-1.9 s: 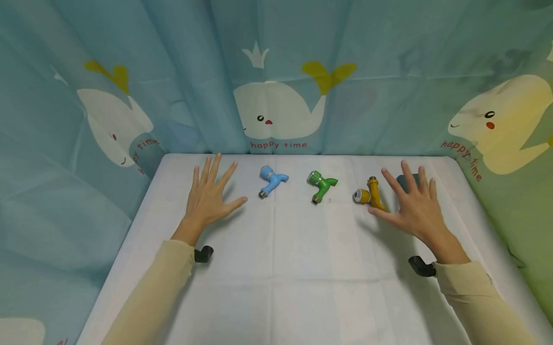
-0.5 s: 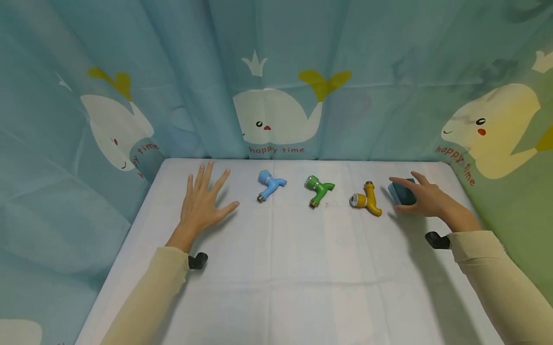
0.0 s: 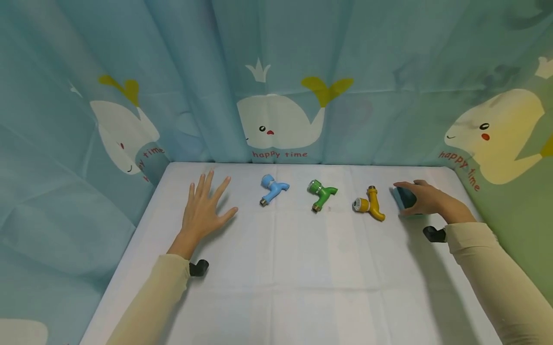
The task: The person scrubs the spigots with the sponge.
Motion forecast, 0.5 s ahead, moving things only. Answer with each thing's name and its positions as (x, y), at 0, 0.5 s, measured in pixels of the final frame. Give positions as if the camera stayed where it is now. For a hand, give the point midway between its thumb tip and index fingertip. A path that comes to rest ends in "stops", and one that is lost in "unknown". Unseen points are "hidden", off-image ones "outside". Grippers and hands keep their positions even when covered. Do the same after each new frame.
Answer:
left hand: (232, 194) (257, 191)

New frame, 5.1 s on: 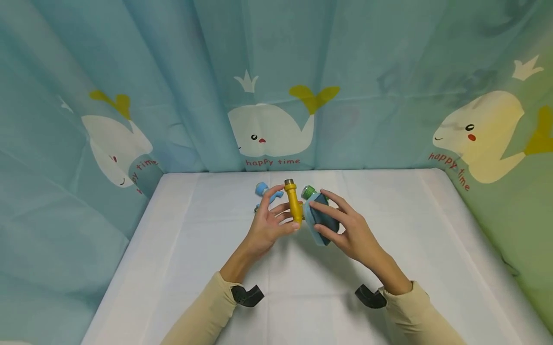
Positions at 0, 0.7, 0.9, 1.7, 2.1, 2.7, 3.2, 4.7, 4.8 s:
yellow spigot: (295, 204) (299, 217) (295, 212) (294, 218) (292, 215) (280, 208) (282, 207) (283, 212) (284, 215)
blue sponge with dark scouring side: (321, 219) (320, 223) (312, 223) (316, 226) (308, 224) (307, 229) (303, 217) (304, 220) (308, 222)
left hand: (291, 204) (296, 217) (294, 216) (292, 222) (290, 217) (279, 210) (279, 209) (281, 216) (282, 218)
right hand: (312, 219) (310, 213) (309, 213) (309, 216) (305, 218) (297, 223) (299, 214) stops

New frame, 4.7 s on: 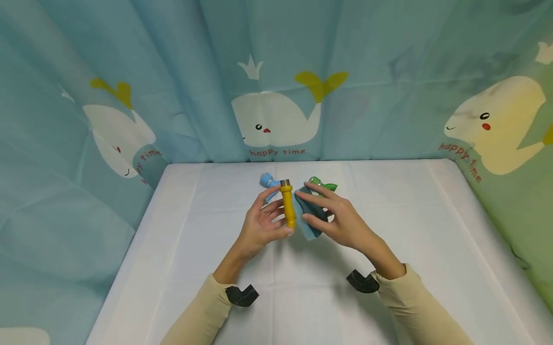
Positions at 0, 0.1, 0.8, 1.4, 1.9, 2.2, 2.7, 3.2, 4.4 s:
yellow spigot: (289, 205) (290, 208) (288, 209) (285, 200) (281, 200) (285, 199) (284, 206) (282, 206) (274, 209)
blue sponge with dark scouring side: (310, 213) (314, 215) (313, 217) (302, 217) (302, 224) (300, 211) (308, 213) (317, 210) (333, 218)
right hand: (303, 206) (305, 206) (304, 209) (298, 214) (296, 219) (297, 208) (298, 205) (310, 203) (330, 210)

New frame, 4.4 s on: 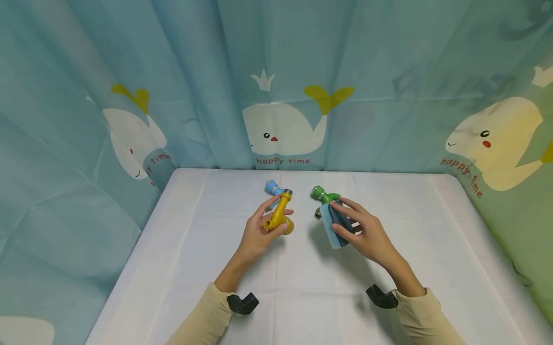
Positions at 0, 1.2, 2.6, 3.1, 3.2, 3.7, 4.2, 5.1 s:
yellow spigot: (279, 214) (274, 214) (284, 226) (288, 230) (286, 231) (286, 226) (280, 212) (285, 226)
blue sponge with dark scouring side: (336, 225) (335, 229) (329, 230) (303, 230) (306, 238) (307, 235) (301, 230) (303, 224)
left hand: (283, 211) (269, 205) (285, 225) (291, 233) (291, 234) (292, 229) (289, 221) (290, 229)
right hand: (333, 217) (333, 221) (324, 223) (300, 224) (299, 230) (299, 232) (296, 233) (295, 216)

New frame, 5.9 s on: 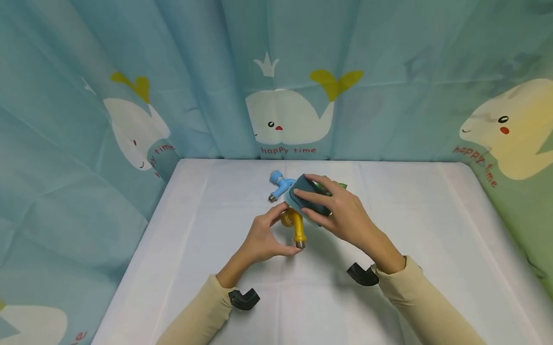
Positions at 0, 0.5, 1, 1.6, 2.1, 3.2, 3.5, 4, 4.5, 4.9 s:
yellow spigot: (296, 224) (293, 217) (291, 213) (286, 210) (285, 206) (291, 216) (293, 222) (297, 225) stops
blue sponge with dark scouring side: (307, 197) (321, 195) (309, 212) (311, 230) (305, 212) (310, 214) (313, 221) (320, 216) (318, 225) (318, 232)
left hand: (297, 227) (293, 219) (290, 213) (286, 211) (285, 205) (289, 216) (292, 224) (294, 227) stops
right hand: (301, 200) (309, 195) (305, 208) (304, 219) (302, 210) (305, 204) (305, 208) (310, 209) (310, 213) (309, 218)

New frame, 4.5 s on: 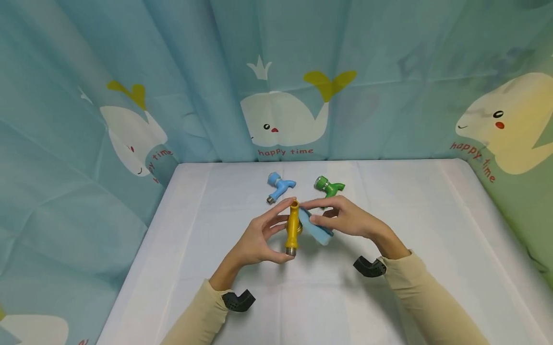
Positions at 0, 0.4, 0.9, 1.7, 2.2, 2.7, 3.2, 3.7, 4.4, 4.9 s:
yellow spigot: (293, 228) (294, 228) (281, 206) (280, 216) (282, 218) (283, 220) (275, 216) (277, 214) (282, 223) (286, 230)
blue sponge with dark scouring side: (315, 225) (315, 232) (313, 226) (324, 222) (324, 224) (322, 222) (319, 223) (297, 224) (298, 208) (310, 208)
left hand: (293, 230) (292, 228) (281, 205) (276, 200) (288, 220) (288, 225) (273, 216) (273, 212) (280, 215) (289, 229)
right hand: (307, 213) (306, 219) (303, 220) (319, 216) (320, 219) (318, 217) (313, 218) (294, 220) (295, 223) (303, 209)

